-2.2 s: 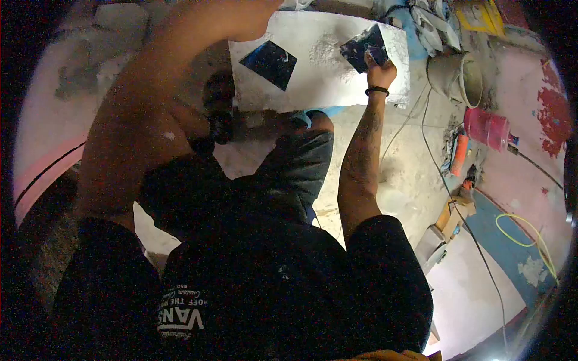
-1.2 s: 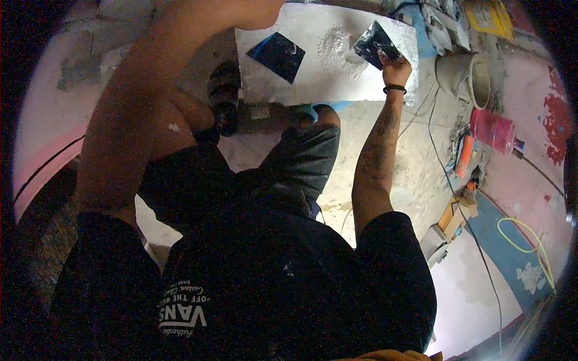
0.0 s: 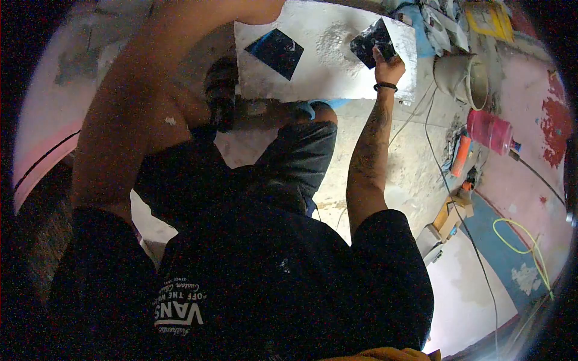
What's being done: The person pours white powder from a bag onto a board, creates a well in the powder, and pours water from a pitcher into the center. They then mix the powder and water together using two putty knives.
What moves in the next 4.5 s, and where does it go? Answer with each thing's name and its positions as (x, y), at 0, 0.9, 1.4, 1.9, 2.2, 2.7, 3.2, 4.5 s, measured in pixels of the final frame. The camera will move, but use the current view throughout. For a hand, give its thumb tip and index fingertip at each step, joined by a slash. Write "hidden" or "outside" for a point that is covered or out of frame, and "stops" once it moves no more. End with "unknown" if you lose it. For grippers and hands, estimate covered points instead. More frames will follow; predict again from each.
dark metal putty knife: (372, 43) (370, 46) (382, 40) (374, 42) (364, 44) (368, 41) (383, 54) (370, 49)
right hand: (375, 51)/(381, 52) (370, 49)/(378, 56) (383, 47)/(390, 51) (380, 57)/(383, 51) (372, 57)/(374, 50) (376, 50)/(377, 45) (392, 62)/(393, 59) (375, 56)/(380, 54)

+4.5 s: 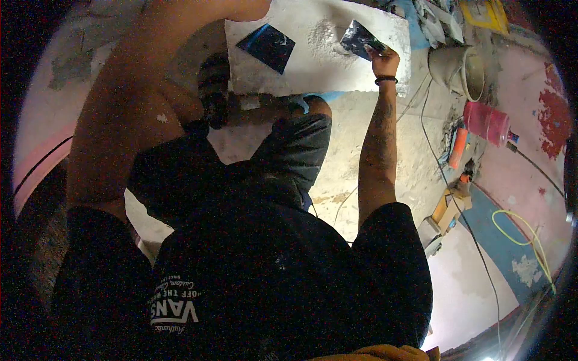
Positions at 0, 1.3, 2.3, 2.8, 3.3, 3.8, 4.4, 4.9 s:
dark metal putty knife: (362, 41) (364, 42) (361, 40) (371, 36) (350, 44) (365, 40) (361, 39) (353, 45)
right hand: (368, 48)/(372, 45) (365, 46)/(371, 51) (362, 43)/(372, 51) (374, 42)/(381, 45) (358, 55)/(357, 52) (371, 50)/(372, 46) (369, 49)/(367, 42) (360, 49)/(360, 45)

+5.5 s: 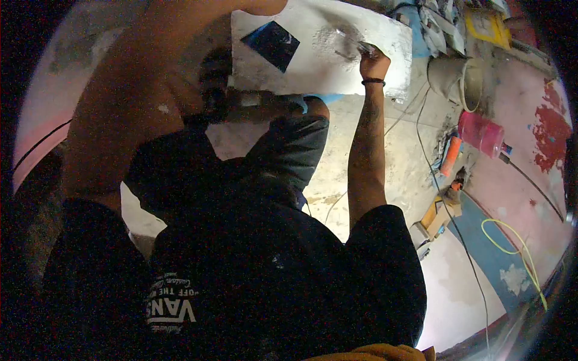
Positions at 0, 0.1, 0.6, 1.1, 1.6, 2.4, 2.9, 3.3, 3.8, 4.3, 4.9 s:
dark metal putty knife: (359, 45) (359, 46) (357, 44) (358, 42) (359, 40) (373, 39) (389, 66) (383, 65) (390, 48) (376, 54) (372, 47)
left hand: outside outside outside (268, 7)/(272, 0) (272, 7)/outside outside outside outside outside outside outside
right hand: (361, 48)/(361, 44) (366, 52)/(364, 47) (363, 52)/(363, 46) (364, 55)/(365, 49) (365, 53)/(368, 47) (370, 47)/(376, 47) (398, 69)/(399, 70) (390, 69)/(393, 69) (394, 50)/(400, 56) (383, 52)/(389, 56) (377, 53)/(378, 47)

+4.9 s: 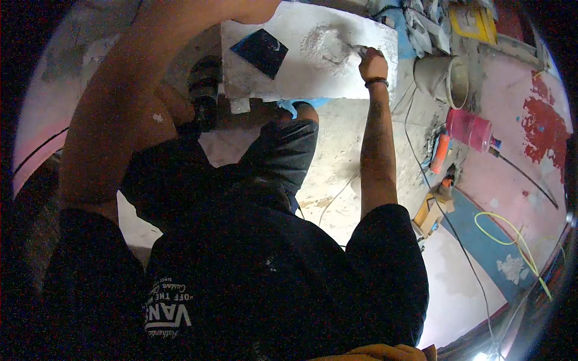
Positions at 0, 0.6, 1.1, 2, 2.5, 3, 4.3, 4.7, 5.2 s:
dark metal putty knife: (359, 51) (358, 48) (354, 52) (350, 48) (349, 47) (351, 42) (346, 50) (358, 60) (365, 60)
left hand: (265, 1)/outside (268, 5)/outside (275, 6)/outside (282, 11)/outside (281, 9)/outside (286, 5)/outside (285, 5)/outside (271, 8)/(274, 0) (276, 7)/outside
right hand: (363, 56)/(365, 51) (368, 60)/(362, 50) (361, 63)/(358, 52) (359, 59)/(353, 47) (357, 60)/(353, 46) (358, 51)/(357, 42) (356, 60)/(351, 48) (357, 67)/(360, 63) (370, 70)/(371, 59)

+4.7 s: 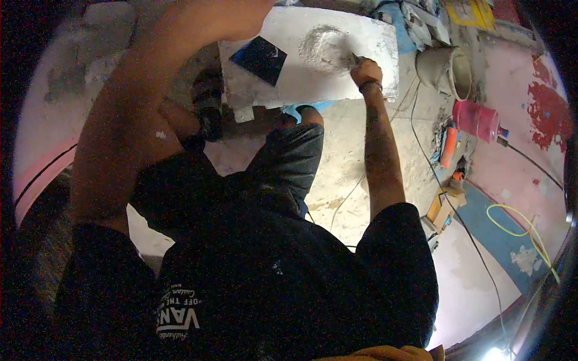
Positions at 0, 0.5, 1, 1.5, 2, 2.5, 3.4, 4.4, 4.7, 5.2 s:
dark metal putty knife: (357, 60) (364, 59) (357, 55) (347, 48) (352, 50) (354, 49) (347, 51) (347, 50) (353, 54) (354, 54)
left hand: (258, 21)/(261, 12) (262, 20)/(262, 7) (254, 24)/(256, 14) (256, 23)/(274, 5) (243, 21)/(249, 9) (256, 19)/(261, 11) (256, 15)/(256, 6) (258, 20)/(257, 6) (252, 11)/(255, 5) (256, 19)/(257, 10)
right hand: (357, 68)/(359, 63) (370, 69)/(369, 58) (367, 62)/(364, 53) (357, 60)/(355, 48) (364, 58)/(360, 48) (360, 58)/(356, 47) (355, 59)/(351, 49) (357, 57)/(346, 48) (357, 60)/(359, 54) (358, 57)/(361, 55)

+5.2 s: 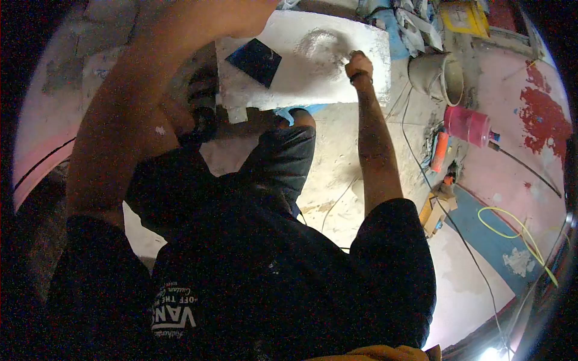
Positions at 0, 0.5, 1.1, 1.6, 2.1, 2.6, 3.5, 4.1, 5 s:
dark metal putty knife: (348, 59) (351, 52) (352, 70) (345, 55) (343, 67) (342, 56) (342, 56) (344, 59) (344, 51)
left hand: (256, 21)/(257, 12) (255, 20)/(255, 12) (246, 22)/(249, 14) (261, 17)/(264, 8) (249, 25)/(250, 17) (252, 18)/(253, 12) (249, 17)/(267, 3) (257, 22)/(260, 11) (238, 24)/(242, 17)
right hand: (351, 62)/(354, 59) (356, 57)/(358, 54) (352, 73)/(356, 75) (345, 58)/(349, 55) (352, 75)/(349, 62) (350, 58)/(347, 47) (347, 65)/(344, 53) (352, 69)/(343, 57) (352, 58)/(344, 49)

